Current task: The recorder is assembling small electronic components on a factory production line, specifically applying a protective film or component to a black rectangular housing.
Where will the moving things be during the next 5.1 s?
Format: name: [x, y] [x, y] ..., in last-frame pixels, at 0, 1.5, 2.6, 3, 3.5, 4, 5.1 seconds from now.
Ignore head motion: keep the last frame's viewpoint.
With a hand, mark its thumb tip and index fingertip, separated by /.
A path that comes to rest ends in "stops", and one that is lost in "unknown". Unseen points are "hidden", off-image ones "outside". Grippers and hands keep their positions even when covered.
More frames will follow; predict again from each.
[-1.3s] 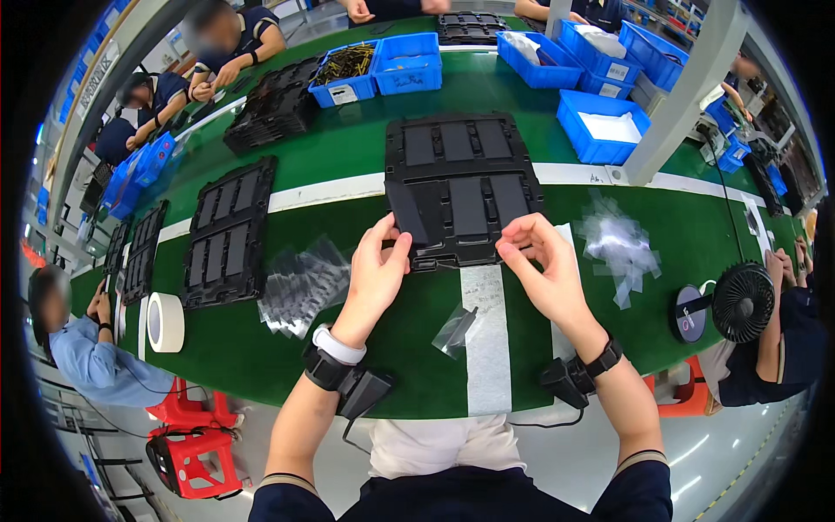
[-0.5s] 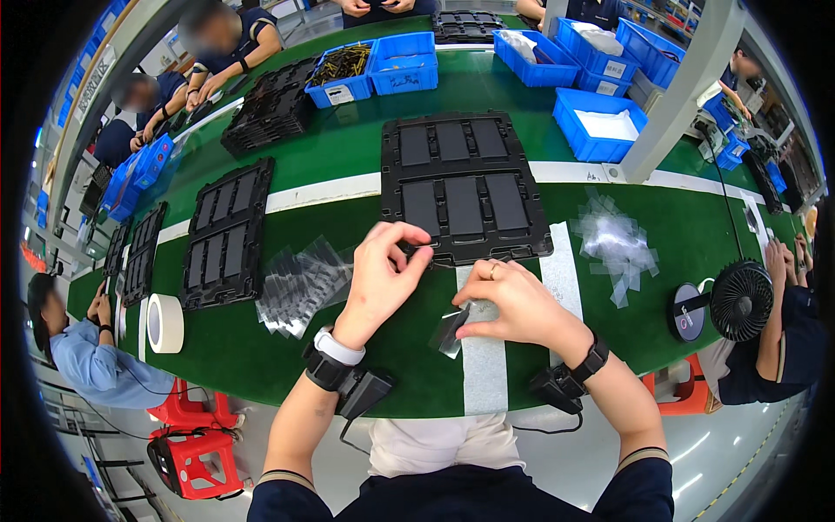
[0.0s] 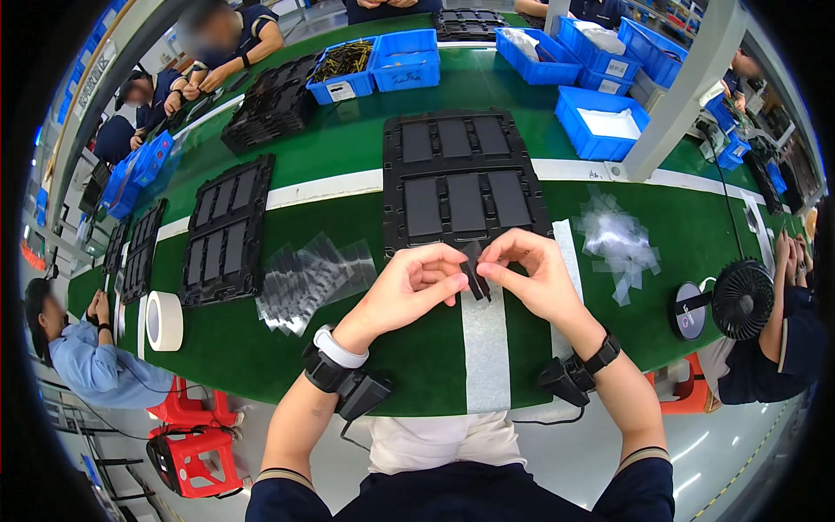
black rectangular housing: [491, 134] [499, 141] [457, 257] [457, 257] [464, 259] [465, 267] [519, 346]
small clear sticker backing film: [475, 273] [465, 319] [465, 319] [465, 319] [465, 319] [465, 319] [480, 343]
left hand: [464, 280]/[463, 278] [451, 258]/[446, 240] [447, 248]/[446, 230] [445, 242]/[445, 230] [462, 267]/[467, 264] [460, 276]/[467, 275] [474, 350]/[474, 328]
right hand: [483, 270]/[481, 244] [500, 126]/[513, 121] [478, 245]/[476, 228] [476, 242]/[477, 232] [480, 250]/[478, 202] [480, 271]/[469, 227] [529, 381]/[519, 355]

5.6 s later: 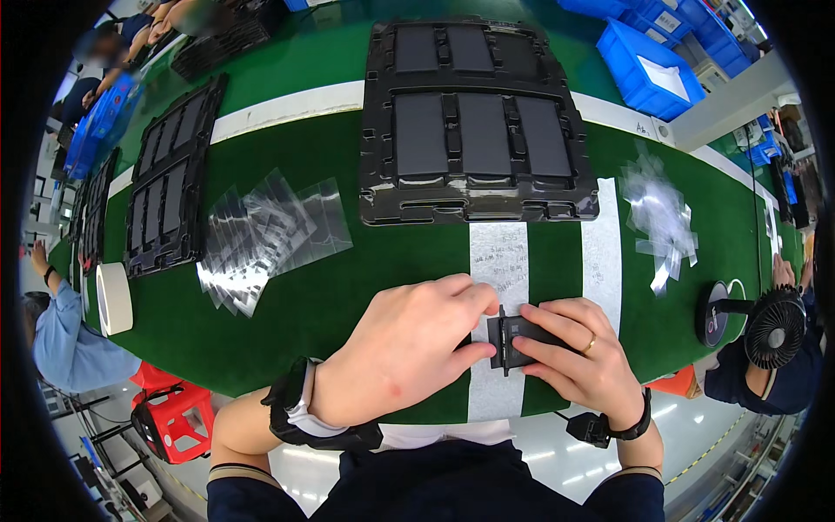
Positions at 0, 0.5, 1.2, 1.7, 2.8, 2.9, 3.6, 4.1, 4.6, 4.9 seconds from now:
black rectangular housing: [535, 342] [539, 342] [546, 343] [464, 226] [481, 260] [481, 257] [485, 240] [479, 245] [433, 195] [457, 224]
small clear sticker backing film: [497, 341] [496, 341] [506, 348] [470, 195] [493, 205] [494, 203] [513, 189] [511, 195] [444, 325] [444, 325]
left hand: [484, 349]/[485, 313] [484, 352]/[485, 316] [453, 208]/[463, 233] [457, 212]/[456, 186] [475, 233]/[475, 203] [474, 232]/[476, 200] [461, 223]/[462, 204] [465, 226]/[465, 205] [424, 175]/[428, 176] [453, 203]/[459, 200]

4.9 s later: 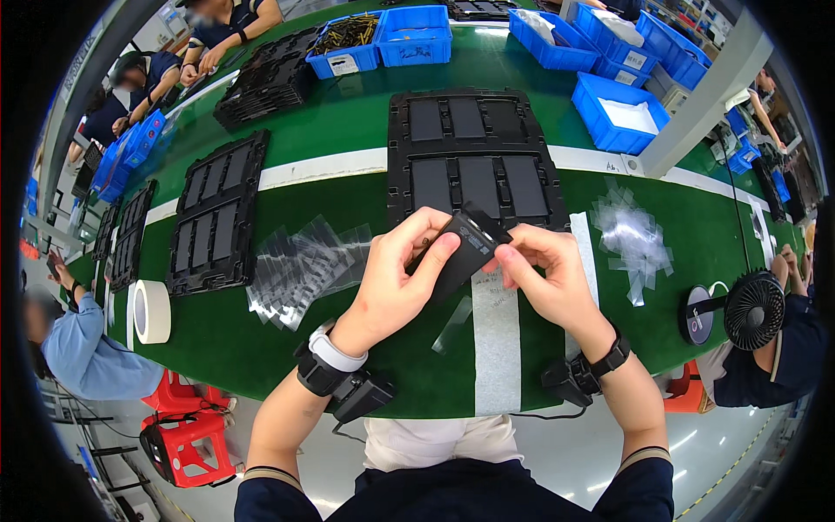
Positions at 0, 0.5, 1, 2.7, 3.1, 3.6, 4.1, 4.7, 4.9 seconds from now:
black rectangular housing: [459, 256] [464, 257] [470, 249] [490, 243] [489, 240] [481, 232] [513, 124] [505, 118] [506, 118]
left hand: [456, 239]/[460, 238] [458, 238]/[462, 237] [470, 251]/[478, 252] [473, 253]/[490, 247] [471, 251]/[484, 247] [468, 244]/[471, 250] [475, 254]/[479, 258] [475, 253]/[479, 256] [478, 245]/[482, 252]
right hand: [494, 257]/[497, 263] [494, 262]/[501, 256] [509, 256]/[515, 213] [510, 242]/[515, 190] [522, 230]/[543, 226] [500, 238]/[500, 230] [524, 117]/[536, 107] [502, 147]/[515, 125] [509, 155]/[521, 138]

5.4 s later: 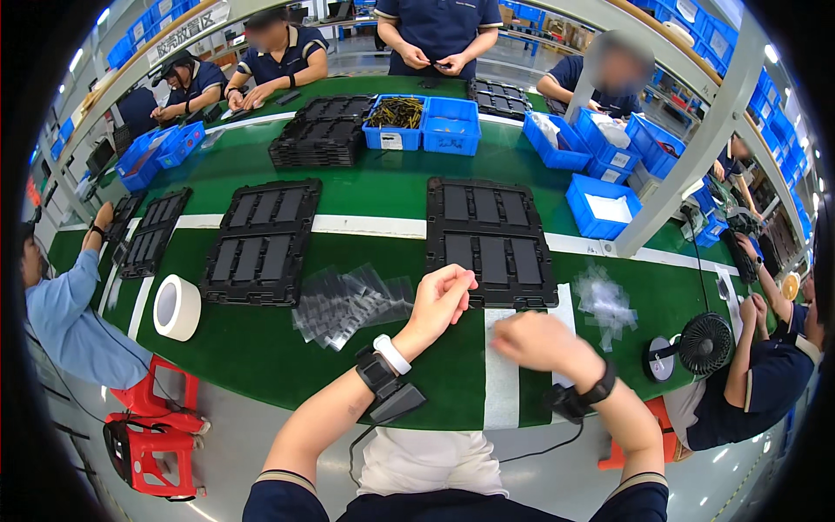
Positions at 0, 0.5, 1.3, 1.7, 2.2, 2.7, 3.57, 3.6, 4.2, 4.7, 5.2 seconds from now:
black rectangular housing: [485, 205] [485, 205] [485, 205] [485, 205] [485, 205] [485, 205] [485, 205] [485, 205] [480, 280] [485, 309] [484, 307]
clear film sheet with black stickers: hidden hidden hidden [482, 298] [498, 315] [500, 339] [487, 364] stops
left hand: [471, 273]/[474, 289] [475, 276]/[477, 291] [318, 307]/[306, 281] [463, 317]/[451, 276] [478, 302]/[480, 296] [487, 326]/[489, 315] [481, 318]/[484, 295] [479, 316]/[483, 293] [474, 281]/[477, 281] [476, 297]/[476, 283] [476, 296]/[477, 286]
right hand: [498, 342]/[506, 340] [539, 268]/[551, 275] [525, 269]/[536, 276] [501, 290]/[497, 266] [495, 293]/[490, 290] [568, 245]/[563, 248] [478, 225]/[488, 212] [477, 224]/[489, 212] [486, 323]/[493, 299] [493, 301]/[496, 282] [498, 295]/[499, 289]

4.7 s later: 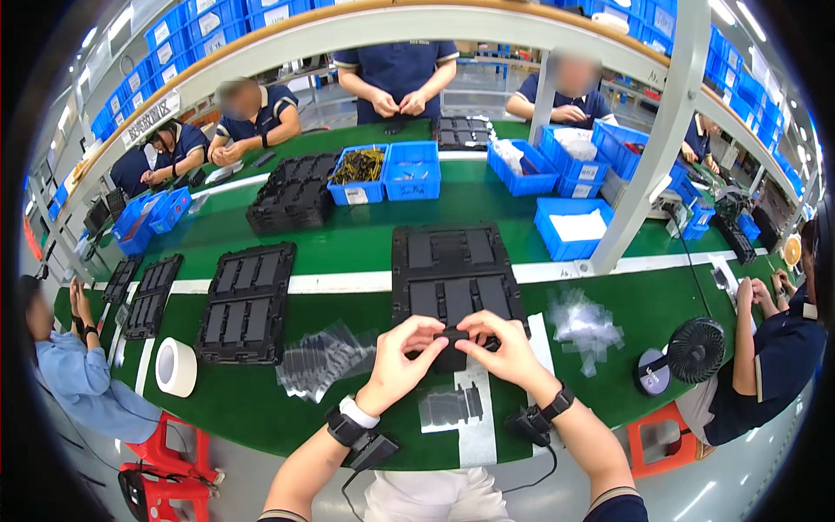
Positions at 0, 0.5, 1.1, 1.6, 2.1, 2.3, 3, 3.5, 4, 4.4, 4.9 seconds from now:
black rectangular housing: [451, 352] [450, 352] [458, 350] [458, 357] [467, 369] [470, 373] [516, 419] [506, 420] [506, 419] [505, 418] [473, 354]
clear film sheet with black stickers: [451, 406] [451, 406] [451, 406] [451, 406] [451, 406] [451, 406] [458, 421] [459, 428] [458, 429] [458, 428] [474, 367]
left hand: [442, 342]/[441, 328] [441, 341]/[441, 332] [463, 359]/[469, 350] [460, 364]/[470, 361] [463, 374]/[476, 385] [467, 381]/[479, 397] [466, 419]/[468, 401] [471, 425]/[470, 407] [470, 424]/[469, 407] [470, 423]/[469, 405] [443, 362]/[461, 332]
right hand: [460, 344]/[461, 325] [463, 337]/[464, 332] [469, 343]/[470, 309] [468, 354]/[468, 321] [502, 358]/[475, 338] [504, 364]/[476, 339] [518, 441]/[513, 420] [511, 446]/[500, 425] unknown

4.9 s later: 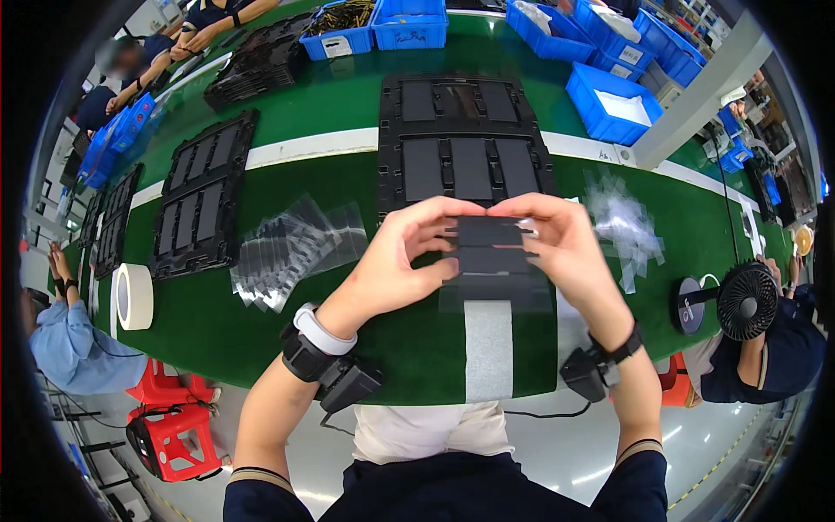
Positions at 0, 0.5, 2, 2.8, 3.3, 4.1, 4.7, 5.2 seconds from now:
black rectangular housing: [488, 241] [466, 251] [477, 264] [481, 250] [468, 273] [452, 245] [460, 244] [465, 241]
clear film sheet with black stickers: [493, 264] [468, 200] [480, 210] [487, 193] [478, 211] [480, 195] [487, 191] [483, 196]
left hand: [447, 251]/[473, 209] [465, 229]/[465, 211] [469, 243]/[470, 218] [461, 245]/[461, 233] [455, 239]/[453, 238] [450, 228]/[451, 208] [464, 241]/[479, 237] [468, 244]/[479, 235]
right hand: [507, 247]/[494, 215] [487, 237]/[488, 215] [479, 252]/[472, 230] [479, 254]/[475, 229] [472, 269]/[460, 245] [491, 219]/[476, 221] [487, 243]/[490, 208] [511, 238]/[509, 224]

